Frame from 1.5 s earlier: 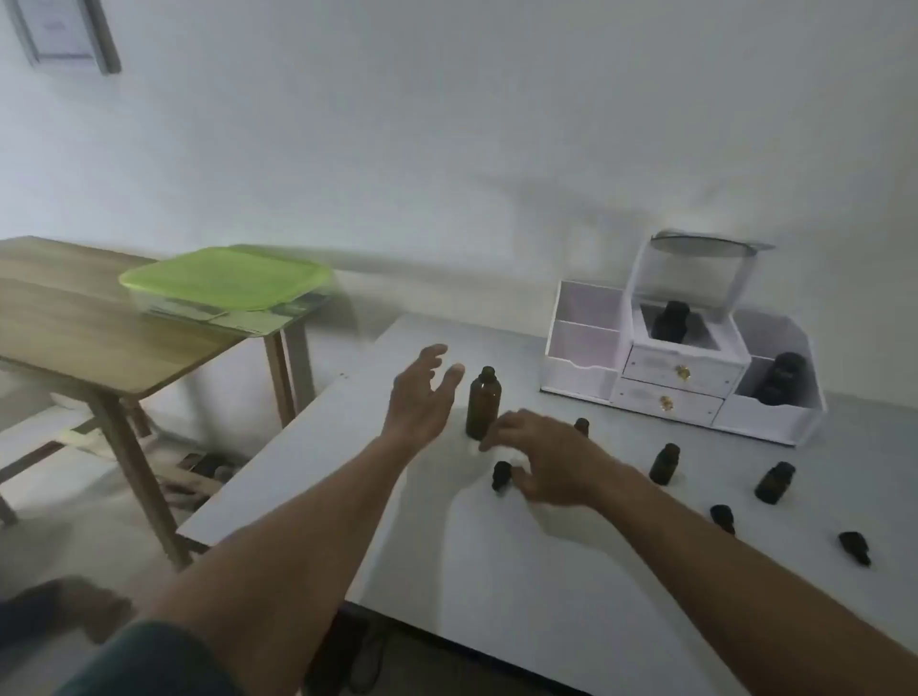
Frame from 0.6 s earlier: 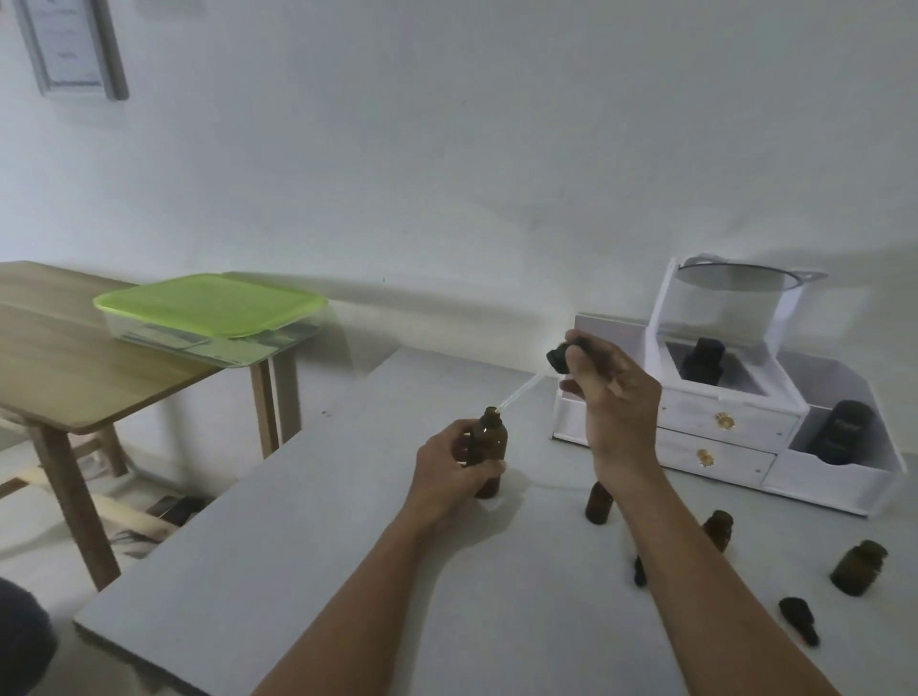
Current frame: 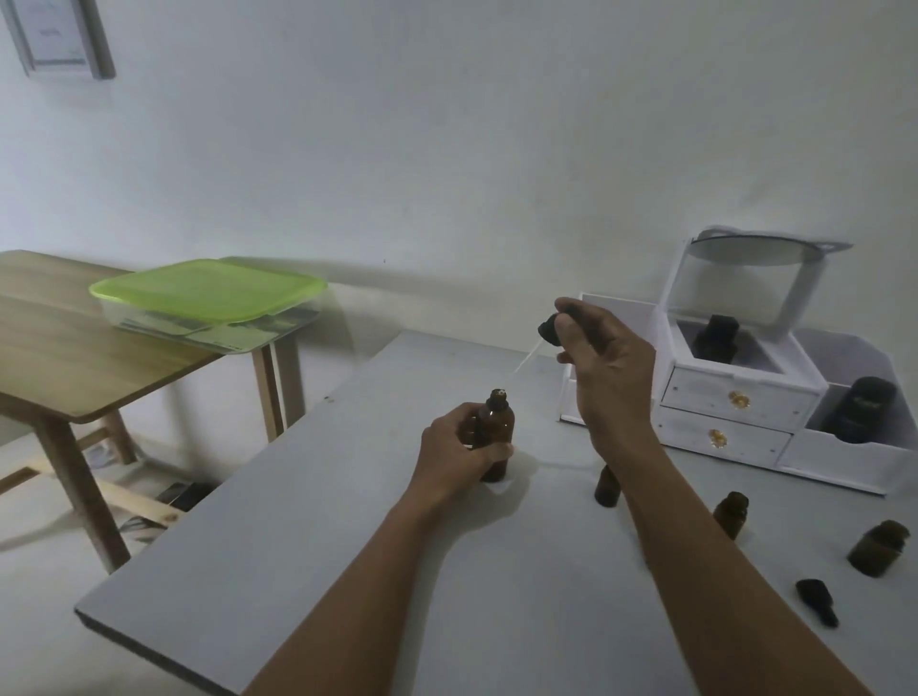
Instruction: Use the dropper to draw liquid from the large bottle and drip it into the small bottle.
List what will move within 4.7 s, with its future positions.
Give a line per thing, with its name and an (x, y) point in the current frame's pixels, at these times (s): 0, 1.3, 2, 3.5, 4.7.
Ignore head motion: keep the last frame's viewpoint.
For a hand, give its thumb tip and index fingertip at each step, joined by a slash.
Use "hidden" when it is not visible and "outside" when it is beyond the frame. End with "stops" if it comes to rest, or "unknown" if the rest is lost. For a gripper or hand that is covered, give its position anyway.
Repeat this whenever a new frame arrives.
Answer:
large glass dropper with black bulb cap: (552, 330) (497, 398) (498, 398) (676, 369) (655, 395)
left hand: (509, 449)/(499, 418) (512, 444)/(498, 416) (511, 441)/(502, 417) (629, 483)/(593, 431) (620, 487)/(613, 456)
right hand: (564, 316)/(562, 300) (498, 374)/(497, 368) (501, 375)/(499, 376) (676, 348)/(674, 342) (652, 372)/(648, 372)

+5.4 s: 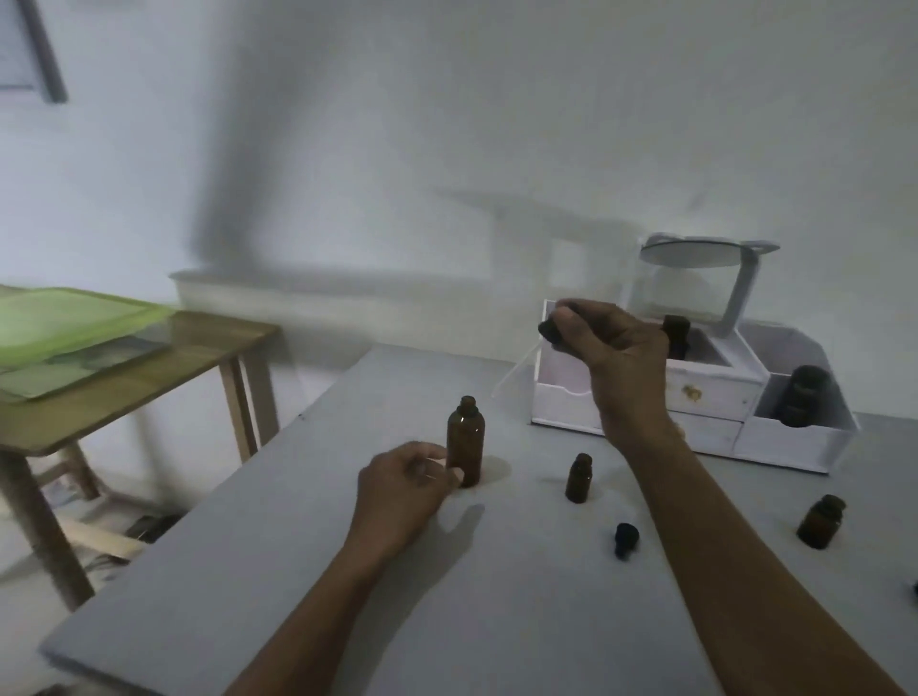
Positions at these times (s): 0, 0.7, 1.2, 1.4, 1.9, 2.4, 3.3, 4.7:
large glass dropper with black bulb cap: (552, 330) (486, 350) (466, 405) (466, 405) (467, 404) (469, 374) (619, 374) (609, 388)
left hand: (460, 472)/(449, 454) (477, 459)/(459, 421) (475, 454)/(457, 423) (475, 453)/(457, 422) (475, 454)/(457, 422) (476, 454)/(454, 423) (594, 481)/(560, 438) (590, 485)/(579, 453)
right hand: (562, 316)/(560, 302) (487, 332)/(485, 328) (461, 383)/(461, 380) (461, 382)/(461, 381) (464, 383)/(461, 386) (464, 355)/(463, 356) (618, 354)/(618, 350) (606, 366)/(605, 366)

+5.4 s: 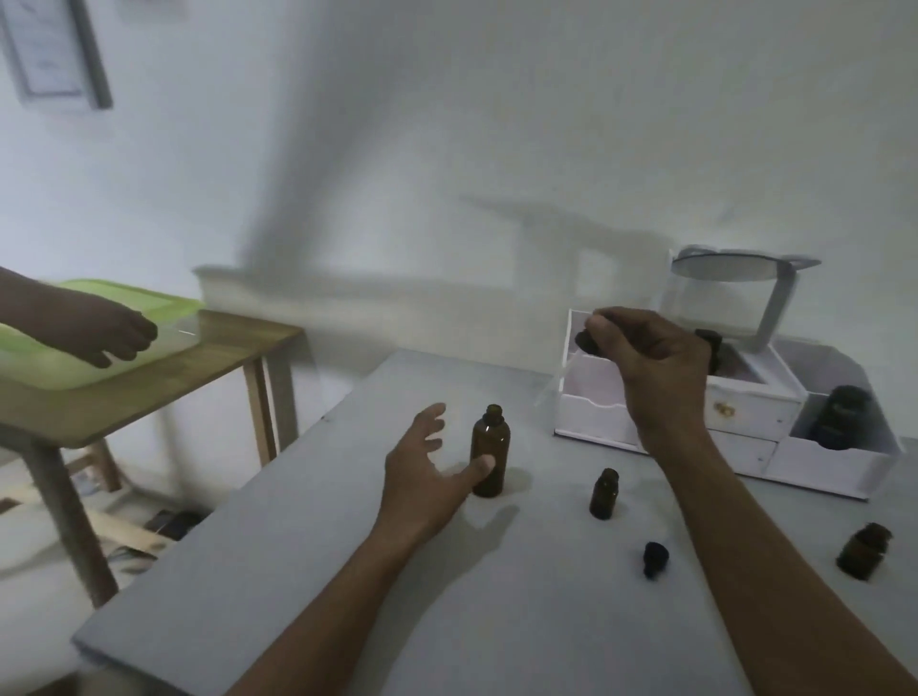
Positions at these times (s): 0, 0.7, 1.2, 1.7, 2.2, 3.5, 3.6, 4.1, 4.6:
large glass dropper with black bulb cap: (590, 342) (533, 350) (493, 412) (493, 413) (547, 319) (643, 415) (641, 419) (647, 410) (610, 355)
left hand: (493, 460)/(449, 405) (507, 460)/(485, 427) (509, 458)/(488, 426) (507, 463)/(487, 430) (492, 454)/(457, 402) (612, 501)/(611, 488) (612, 502)/(611, 485) (621, 510)/(594, 456) (479, 493)/(442, 424)
right hand: (595, 322)/(597, 310) (535, 330)/(535, 325) (487, 389)/(488, 389) (490, 389)/(488, 400) (556, 298)/(555, 291) (649, 395)/(645, 395) (646, 398)/(641, 401) (654, 390)/(653, 383) (621, 333)/(621, 322)

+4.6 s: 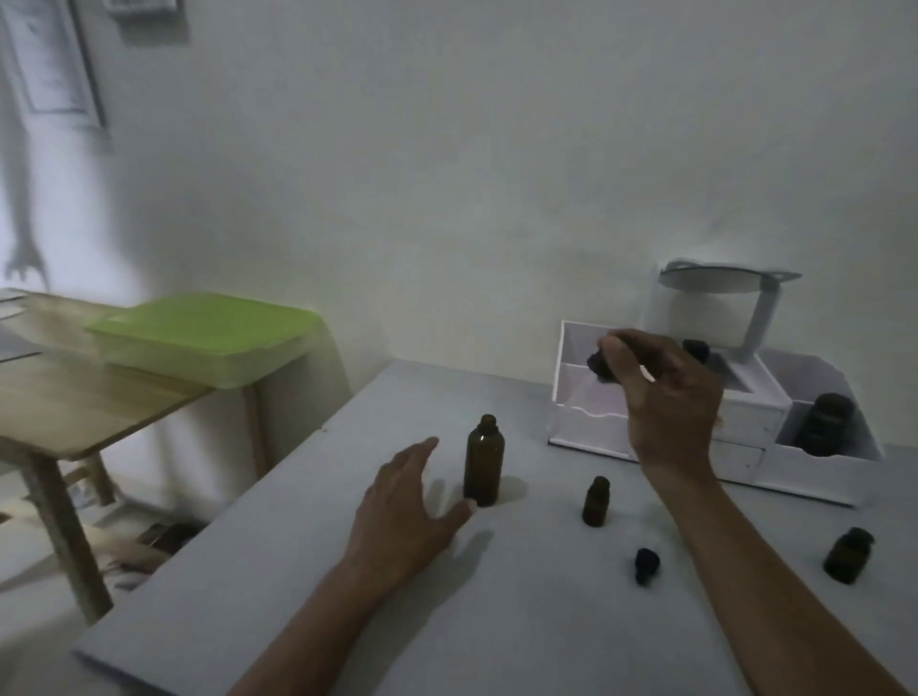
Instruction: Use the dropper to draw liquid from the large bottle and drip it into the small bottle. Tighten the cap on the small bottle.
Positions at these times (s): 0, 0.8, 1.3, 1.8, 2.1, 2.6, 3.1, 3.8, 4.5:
large glass dropper with black bulb cap: (601, 363) (524, 354) (528, 352) (513, 364) (485, 420) stops
small black dropper cap: (647, 564) (647, 564) (647, 564) (647, 564) (647, 564) (647, 564) (641, 558) (617, 453) (602, 472)
left hand: (475, 500)/(438, 432) (493, 473)/(477, 433) (493, 470)/(477, 430) (495, 467)/(476, 427) (495, 466)/(479, 428) (497, 497)/(469, 465) (589, 519)/(567, 471) (613, 510)/(607, 483) (605, 517)/(611, 491)
right hand: (611, 342)/(611, 331) (529, 331)/(529, 326) (535, 332)/(535, 325) (517, 346)/(517, 337) (481, 394)/(481, 389) (559, 446)/(552, 433) (647, 567)/(612, 542) (613, 470)/(609, 442) (597, 479)/(598, 456)

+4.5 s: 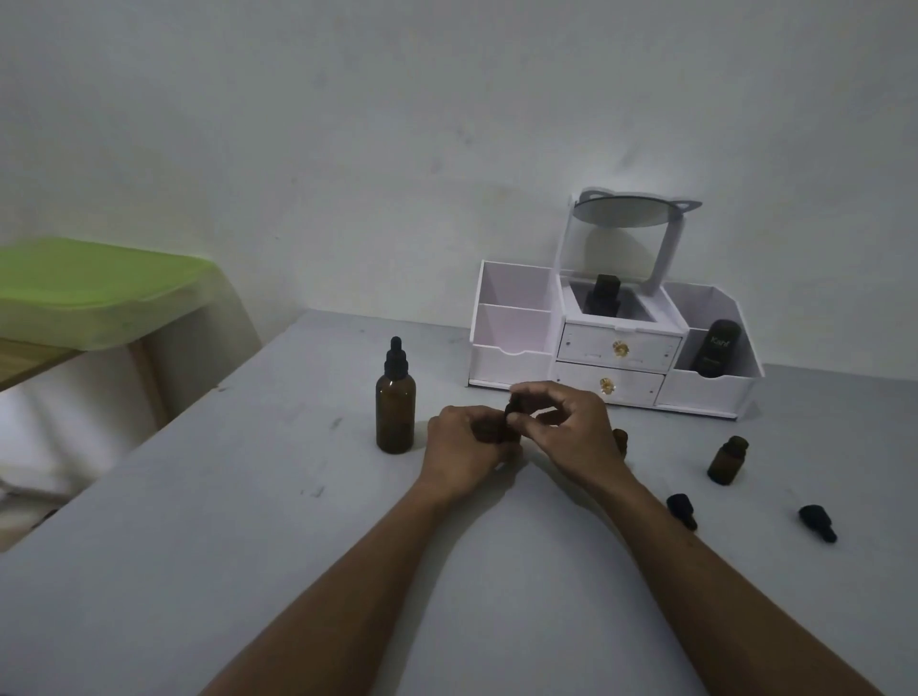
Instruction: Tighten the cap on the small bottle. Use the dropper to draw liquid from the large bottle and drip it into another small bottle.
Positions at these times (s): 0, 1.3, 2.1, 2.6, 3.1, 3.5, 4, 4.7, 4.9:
large glass dropper with black bulb cap: (396, 360) (396, 360) (396, 360) (396, 360) (396, 362) (397, 362) (446, 254) (692, 338) (694, 357)
left hand: (517, 451)/(523, 425) (521, 449)/(526, 428) (522, 447)/(521, 415) (383, 432)/(362, 407) (415, 406)/(392, 369) (413, 407)/(392, 375) (404, 403)/(361, 350) (639, 454)/(594, 393) (639, 456)/(608, 418)
right hand: (510, 415)/(510, 392) (503, 410)/(512, 386) (510, 412)/(513, 386) (440, 352)/(445, 322) (389, 343)/(389, 337) (392, 336)/(390, 344) (448, 229)/(445, 226) (707, 314)/(702, 314) (709, 334)/(710, 328)

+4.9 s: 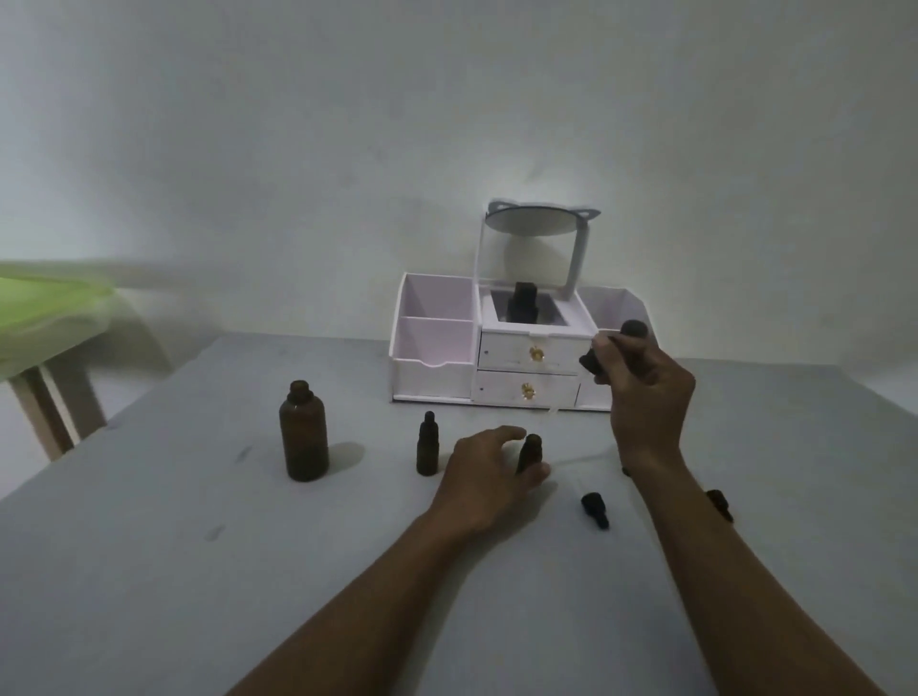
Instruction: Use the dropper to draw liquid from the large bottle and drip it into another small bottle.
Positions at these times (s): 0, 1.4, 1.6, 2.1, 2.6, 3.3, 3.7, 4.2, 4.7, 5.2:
large glass dropper with black bulb cap: (594, 362) (551, 394) (552, 393) (559, 381) (409, 307) (314, 322) (296, 391) (299, 389) (297, 387) (413, 257)
left hand: (551, 462)/(524, 426) (536, 467)/(526, 442) (535, 466)/(525, 442) (538, 478)/(517, 431) (293, 469)/(282, 460) (324, 441)/(299, 407) (323, 441)/(302, 417) (324, 441)/(304, 416) (323, 439)/(301, 416) (309, 490)/(290, 477)
right hand: (602, 340)/(603, 334) (551, 371)/(553, 367) (552, 370)/(552, 367) (559, 357)/(566, 346) (420, 289)/(420, 277) (313, 298)/(313, 295) (287, 369)/(290, 371) (290, 364)/(291, 373) (288, 360)/(292, 363) (421, 234)/(419, 229)

